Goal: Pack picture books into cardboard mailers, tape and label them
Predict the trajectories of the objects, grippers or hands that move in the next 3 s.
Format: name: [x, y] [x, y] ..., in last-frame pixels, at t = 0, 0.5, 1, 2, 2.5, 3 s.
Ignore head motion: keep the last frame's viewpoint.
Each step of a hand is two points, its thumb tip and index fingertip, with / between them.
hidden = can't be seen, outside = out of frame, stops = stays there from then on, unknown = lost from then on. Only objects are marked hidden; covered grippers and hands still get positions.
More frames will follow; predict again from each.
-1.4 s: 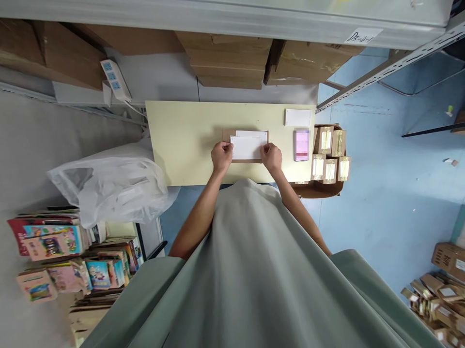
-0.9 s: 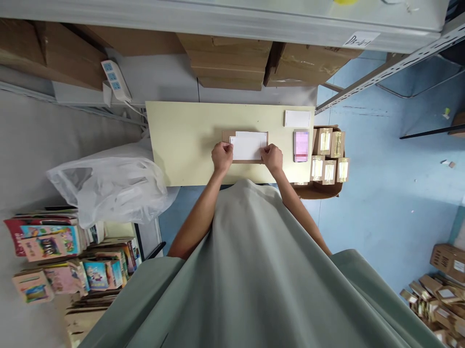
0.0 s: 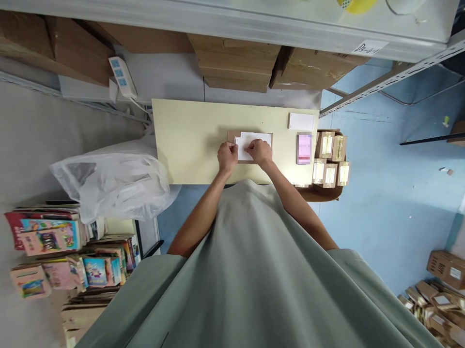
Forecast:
small cardboard mailer: [250, 148] [250, 148] [250, 148] [242, 150] [237, 147] [244, 161]
white shipping label: [247, 149] [245, 149] [245, 151] [231, 154] [226, 147] [239, 155]
left hand: [235, 145]/[237, 148] [235, 146]/[237, 148] [235, 148]/[236, 151] [240, 155]/[229, 153] [236, 156]/[220, 151] [243, 186]/[227, 176]
right hand: [247, 149]/[248, 151] [242, 150]/[243, 147] [234, 137]/[245, 141] [259, 153]/[266, 162] [262, 146]/[267, 151] [266, 188]/[270, 175]

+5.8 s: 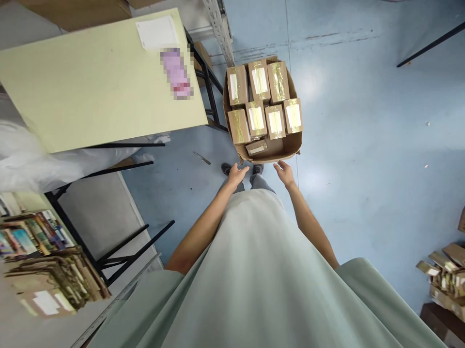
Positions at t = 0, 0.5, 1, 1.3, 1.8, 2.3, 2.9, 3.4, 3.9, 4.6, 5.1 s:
right hand: [272, 162]/[275, 160] [255, 163]/[258, 163] [177, 172]/[190, 164] [119, 187]/[140, 178] [83, 208]/[105, 197] [64, 206]/[86, 198] outside outside outside outside outside

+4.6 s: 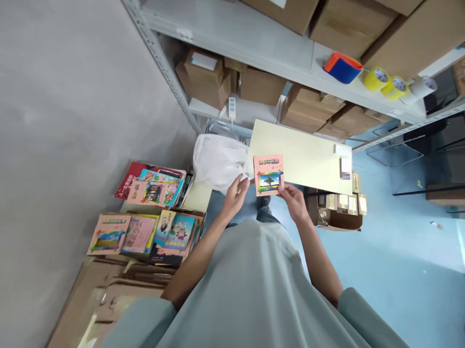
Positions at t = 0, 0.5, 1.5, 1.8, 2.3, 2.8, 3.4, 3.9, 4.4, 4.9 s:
small pink picture book with tree cover: [269, 175] [306, 145] [319, 134] [321, 136] [319, 139] [322, 139] [327, 139] [328, 139] [323, 141] [327, 139]
left hand: [251, 181]/[246, 171] [304, 152]/[295, 156] [320, 147]/[316, 144] [318, 134]/[307, 142] [320, 139]/[309, 144] [314, 149]/[302, 144] [314, 144]/[309, 142] [311, 141]/[309, 142] [312, 143]/[307, 145] [317, 136]/[308, 145]
right hand: [279, 186]/[276, 188] [315, 154]/[309, 161] [321, 136]/[311, 145] [331, 136]/[317, 142] [322, 141]/[314, 143] unknown

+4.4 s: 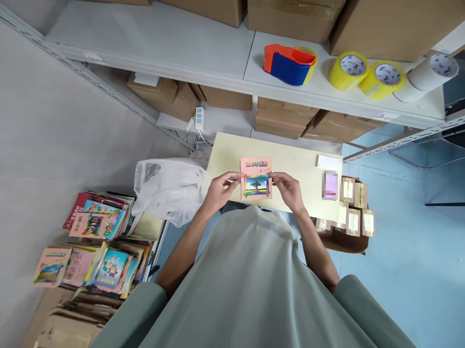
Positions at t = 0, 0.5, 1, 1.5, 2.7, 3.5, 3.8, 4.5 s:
small pink picture book with tree cover: [256, 178] [252, 178] [249, 170] [261, 169] [229, 148] stops
white foam wrapping sheet: hidden hidden hidden hidden hidden hidden [136, 192] [189, 152]
left hand: [241, 180]/[243, 179] [239, 176]/[234, 183] [224, 167]/[232, 178] [254, 179]/[257, 172] [205, 153]/[207, 144] [154, 191]/[161, 189] [138, 183]/[145, 178] [173, 168]/[176, 174]
right hand: [272, 177]/[269, 176] [262, 178]/[265, 185] [267, 169]/[261, 180] [253, 167]/[252, 169] [227, 145]/[234, 147] [183, 174]/[195, 174] [142, 196]/[140, 182] [193, 178]/[186, 177]

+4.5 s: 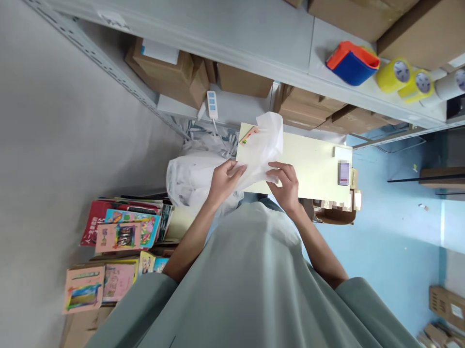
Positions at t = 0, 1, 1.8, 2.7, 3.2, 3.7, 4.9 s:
white foam wrapping sheet: [260, 150] [324, 158] [299, 165] [301, 171] [299, 171] stops
left hand: [245, 166]/[242, 172] [303, 160]/[301, 163] [272, 158]/[269, 154] [293, 176]/[279, 162] [291, 176]/[277, 159] [283, 173]/[272, 160] [281, 171]/[271, 160]
right hand: [269, 176]/[265, 175] [314, 160]/[314, 149] [323, 169]/[320, 168] [325, 178]/[324, 178] [314, 174]/[314, 169] [301, 172]/[305, 161] [308, 176]/[312, 165]

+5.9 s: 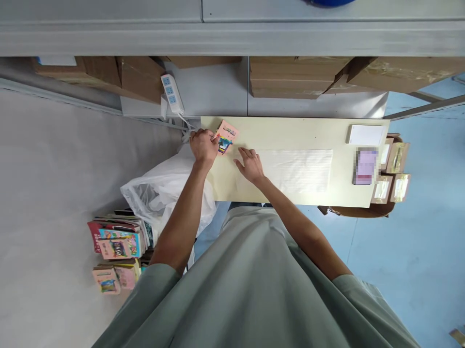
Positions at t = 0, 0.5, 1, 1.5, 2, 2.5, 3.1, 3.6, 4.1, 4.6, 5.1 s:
small pink picture book with tree cover: [225, 137] [290, 163] [299, 171] [299, 170] [298, 170] [294, 170] [296, 169] [295, 166] [295, 168] [291, 174] [278, 172]
white foam wrapping sheet: [285, 174] [285, 174] [285, 174] [285, 174] [283, 172] [272, 170] [270, 169] [270, 168] [271, 169] [267, 173] [265, 172]
left hand: [219, 137]/[216, 138] [284, 167]/[279, 168] [291, 175]/[290, 174] [289, 175]/[289, 174] [288, 175]/[288, 173] [284, 174]/[286, 173] [289, 178]/[289, 175] [311, 174]/[294, 169] [303, 182]/[295, 175] [292, 185]/[292, 179] [277, 186]/[281, 195]
right hand: [233, 158]/[237, 147] [295, 172]/[293, 171] [308, 178]/[306, 178] [322, 179]/[322, 177] [324, 180]/[321, 184] [294, 182]/[291, 185] [302, 175]/[295, 171] [304, 151]/[301, 149] [300, 166]/[294, 164] [292, 158]/[295, 153] [278, 153]/[281, 152]

